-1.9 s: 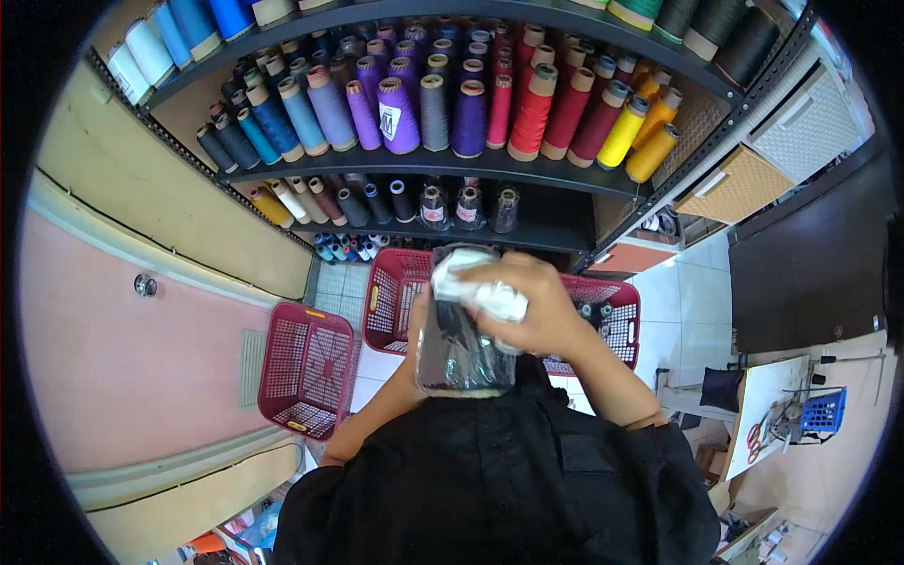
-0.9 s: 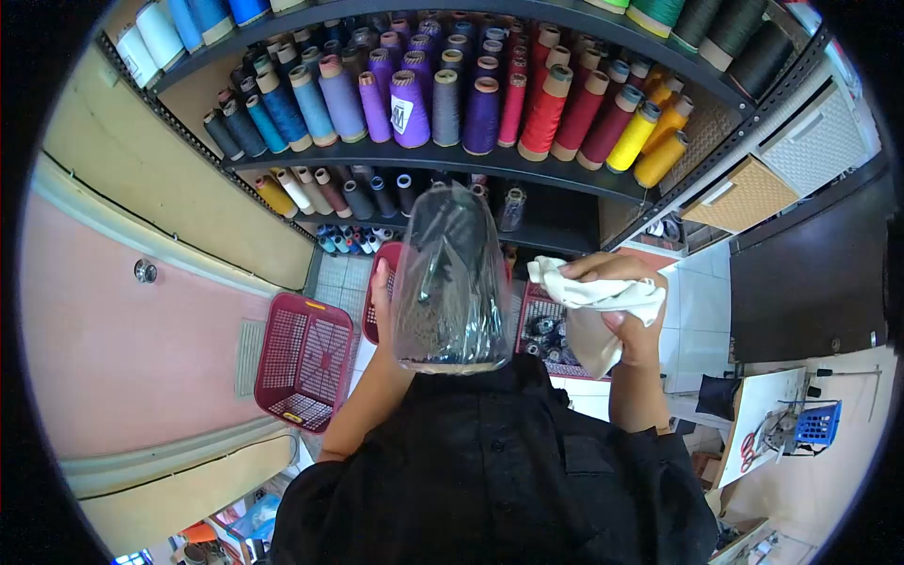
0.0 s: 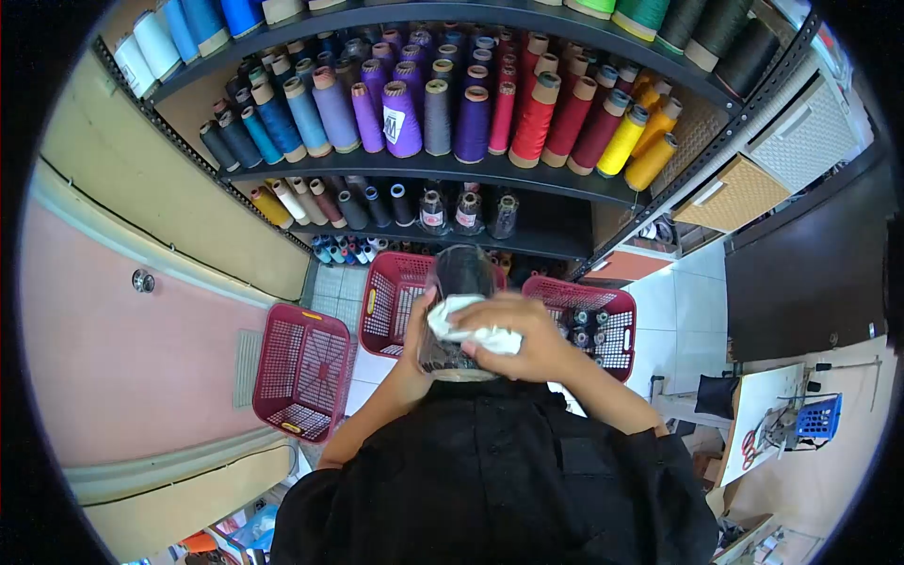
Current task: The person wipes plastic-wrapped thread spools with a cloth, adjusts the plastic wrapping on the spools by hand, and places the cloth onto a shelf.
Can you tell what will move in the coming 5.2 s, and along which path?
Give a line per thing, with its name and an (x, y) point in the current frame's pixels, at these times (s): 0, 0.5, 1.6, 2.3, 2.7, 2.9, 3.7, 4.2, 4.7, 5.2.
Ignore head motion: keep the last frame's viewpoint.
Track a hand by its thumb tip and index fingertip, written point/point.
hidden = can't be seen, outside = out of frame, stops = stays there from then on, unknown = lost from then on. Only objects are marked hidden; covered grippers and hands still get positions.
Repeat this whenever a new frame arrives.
plastic-wrapped black thread spool: (462, 290) (465, 339) (476, 305) (460, 331) (456, 353) (451, 318) (472, 329) (457, 315) (487, 358) (466, 319)
white cloth: (470, 326) (555, 290) (562, 306) (478, 397) (479, 327) (497, 366) (469, 396) (497, 341) (559, 288) (496, 371)
left hand: (429, 283)/(475, 279) (418, 284)/(469, 287) (381, 270)/(453, 262) (417, 294)/(473, 285) (416, 287)/(476, 282) (412, 276)/(469, 276) (451, 299)/(488, 306) (425, 278)/(464, 277) (446, 304)/(500, 304) (423, 283)/(473, 280)
right hand: (470, 353)/(464, 331) (553, 296)/(541, 271) (567, 321)/(551, 302) (496, 422)/(473, 406) (487, 355)/(469, 338) (509, 389)/(488, 373) (478, 419)/(459, 405) (494, 361)/(484, 345) (550, 300)/(542, 276) (505, 393)/(484, 373)

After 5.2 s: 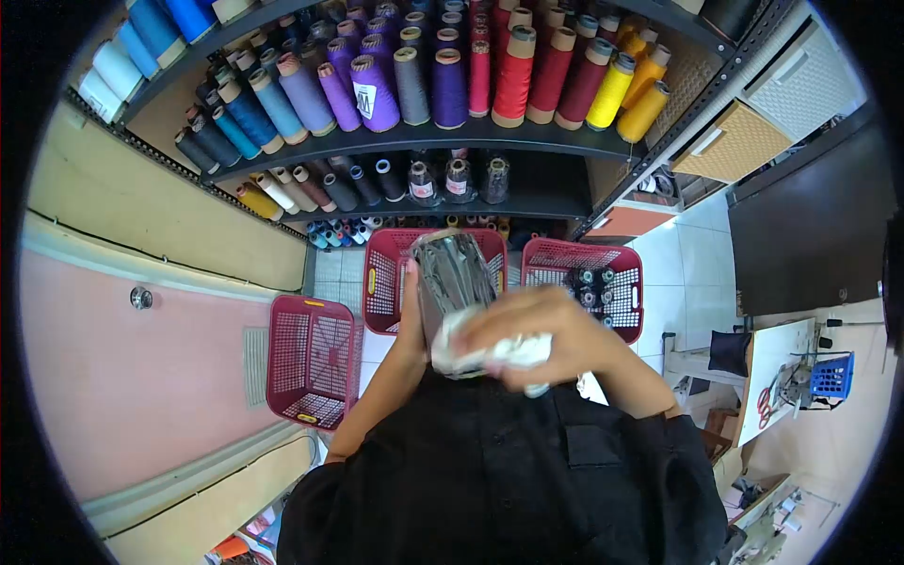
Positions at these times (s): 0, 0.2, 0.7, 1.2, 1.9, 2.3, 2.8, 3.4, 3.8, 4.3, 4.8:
plastic-wrapped black thread spool: (456, 292) (466, 317) (425, 291) (431, 283) (447, 272) (459, 236) (544, 196) (539, 138) (506, 125) hidden hidden
white cloth: (487, 347) (465, 273) (571, 275) (453, 316) (474, 340) (550, 313) (578, 243) (576, 211) stops
left hand: (406, 258)/(461, 249) (419, 251)/(465, 247) (356, 253)/(419, 229) (387, 258)/(440, 240) (410, 240)/(432, 235) (431, 207)/(441, 206) (551, 188)/(531, 168) (551, 148)/(537, 127) (532, 125)/(514, 108) (510, 117)/(522, 114) (568, 287)/(559, 272)
right hand: (498, 372)/(472, 353) (470, 308)/(456, 287) (569, 296)/(553, 271) (462, 351)/(446, 333) (478, 364)/(462, 342) (543, 310)/(539, 299) (580, 241)/(583, 232) (559, 265)/(570, 243) (561, 330)/(568, 309) (576, 313)/(586, 297) (571, 303)/(581, 290)

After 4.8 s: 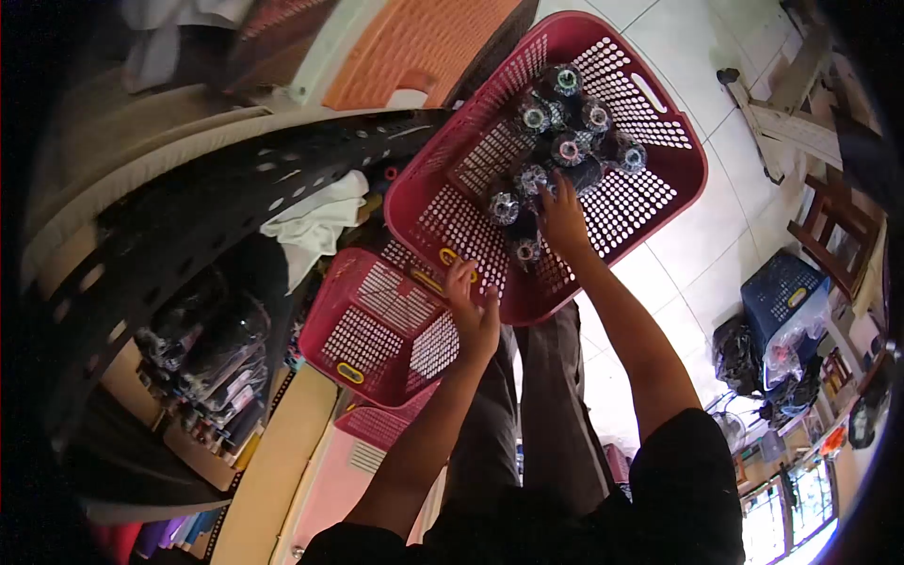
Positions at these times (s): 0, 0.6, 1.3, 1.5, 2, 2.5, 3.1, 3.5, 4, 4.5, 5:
plastic-wrapped dark thread spool: (535, 116) (527, 114) (457, 491) (484, 509) (459, 478) outside outside outside outside outside outside
white cloth: (316, 222) (316, 222) (316, 222) (283, 216) (387, 357) outside outside outside outside outside outside
left hand: (496, 284)/(459, 259) (464, 255)/(448, 237) (395, 446)/(474, 448) (430, 468)/(484, 468) (413, 471)/(436, 471) outside outside outside outside outside outside
right hand: (545, 215)/(541, 179) (532, 141)/(532, 120) (328, 427)/(285, 413) (273, 257)/(231, 237) (351, 408)/(341, 366) outside outside outside outside outside outside

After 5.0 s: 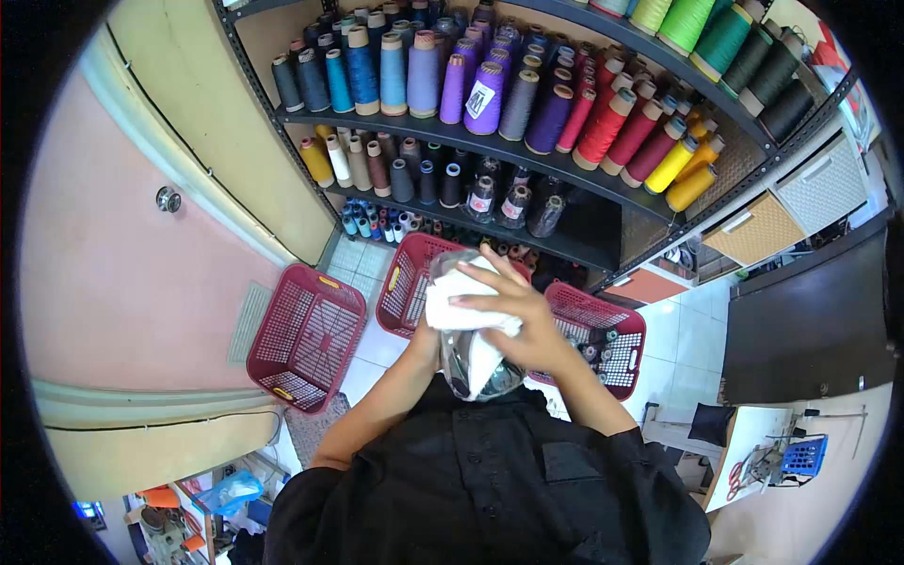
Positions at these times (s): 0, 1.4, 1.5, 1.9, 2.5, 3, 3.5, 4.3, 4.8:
plastic-wrapped dark thread spool: (473, 339) (469, 319) (449, 287) (447, 335) (456, 324) (437, 292) (465, 350) (434, 304) (468, 323)
white cloth: (470, 309) (460, 311) (464, 334) (574, 293) (502, 363) (461, 345) (455, 308) (462, 342) (495, 269)
left hand: (438, 282)/(472, 273) (438, 284)/(478, 275) (427, 272)/(470, 273) (388, 285)/(468, 278) (434, 288)/(467, 292) (410, 270)/(445, 269) (435, 299)/(466, 288) (402, 273)/(446, 273) (440, 284)/(477, 280)
right hand: (487, 330)/(458, 304) (476, 333)/(449, 309) (478, 355)/(449, 335) (587, 288)/(574, 252) (511, 356)/(485, 349) (476, 366)/(451, 346) (465, 322)/(444, 300) (476, 355)/(456, 341) (503, 265)/(492, 245)

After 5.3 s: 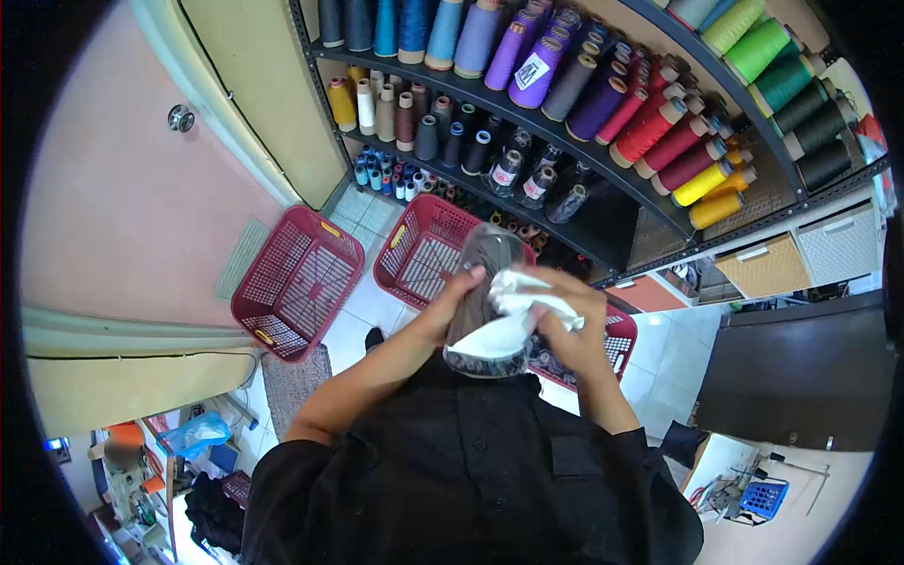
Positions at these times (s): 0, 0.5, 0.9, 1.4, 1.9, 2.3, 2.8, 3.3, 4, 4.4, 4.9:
plastic-wrapped dark thread spool: (489, 301) (502, 268) (500, 353) (483, 298) (488, 257) (491, 325) (468, 289) (468, 254) (455, 254) (466, 257) (470, 283)
white cloth: (517, 307) (568, 301) (504, 290) (528, 293) (554, 298) (511, 269) (520, 294) (524, 284) (487, 330) (479, 297) (572, 301)
left hand: (480, 265)/(508, 269) (401, 233)/(480, 222) (463, 281)/(500, 284) (448, 246)/(498, 250) (415, 218)/(466, 223) (473, 261)/(502, 257) (449, 235)/(486, 237) (404, 202)/(456, 210) (417, 226)/(466, 229) (444, 240)/(486, 244) (431, 240)/(487, 235)
right hand: (531, 313)/(516, 293) (577, 303)/(563, 278) (505, 317)/(497, 284) (531, 305)/(520, 286) (562, 288)/(550, 267) (517, 281)/(507, 252) (528, 299)/(518, 272) (527, 301)/(518, 277) (499, 357)/(481, 331) (486, 318)/(470, 285) (606, 309)/(591, 276)

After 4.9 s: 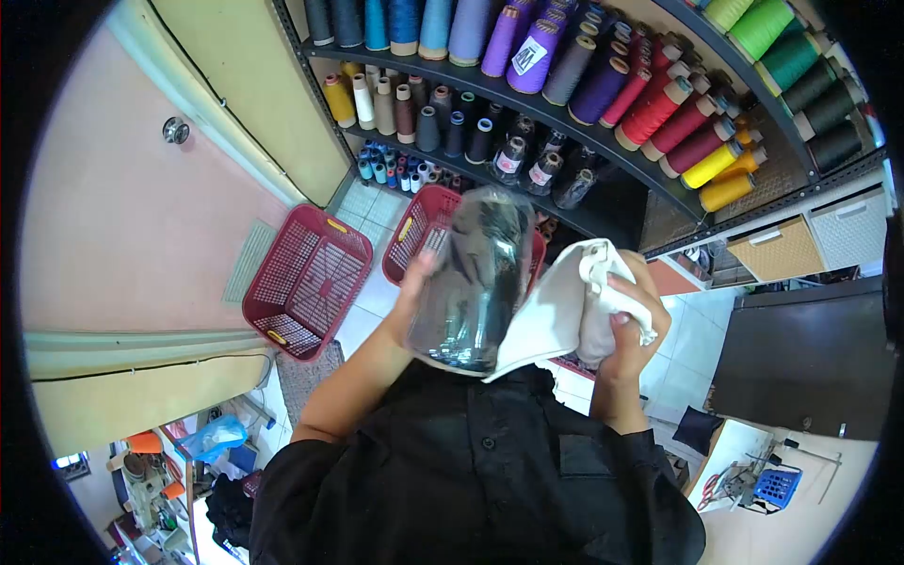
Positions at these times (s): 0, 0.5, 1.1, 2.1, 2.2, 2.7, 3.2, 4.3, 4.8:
plastic-wrapped dark thread spool: (472, 282) (473, 256) (468, 243) (466, 271) (466, 269) (455, 339) (457, 283) (458, 278) (367, 241)
white cloth: (576, 302) (473, 322) (507, 310) (507, 295) (484, 294) (541, 301) (468, 332) (479, 317) (511, 233)
left hand: (429, 240)/(488, 232) (453, 255)/(475, 247) (410, 238)/(457, 213) (456, 260)/(448, 212) (450, 250)/(456, 222) (395, 278)/(478, 247) (434, 250)/(478, 260) (429, 254)/(476, 260) (318, 215)/(356, 188)
right hand: (612, 311)/(597, 275) (489, 348)/(465, 324) (514, 332)/(496, 302) (513, 316)/(495, 287) (489, 319)/(469, 283) (545, 298)/(530, 274) (480, 348)/(456, 330) (482, 347)/(459, 328) (502, 255)/(490, 233)

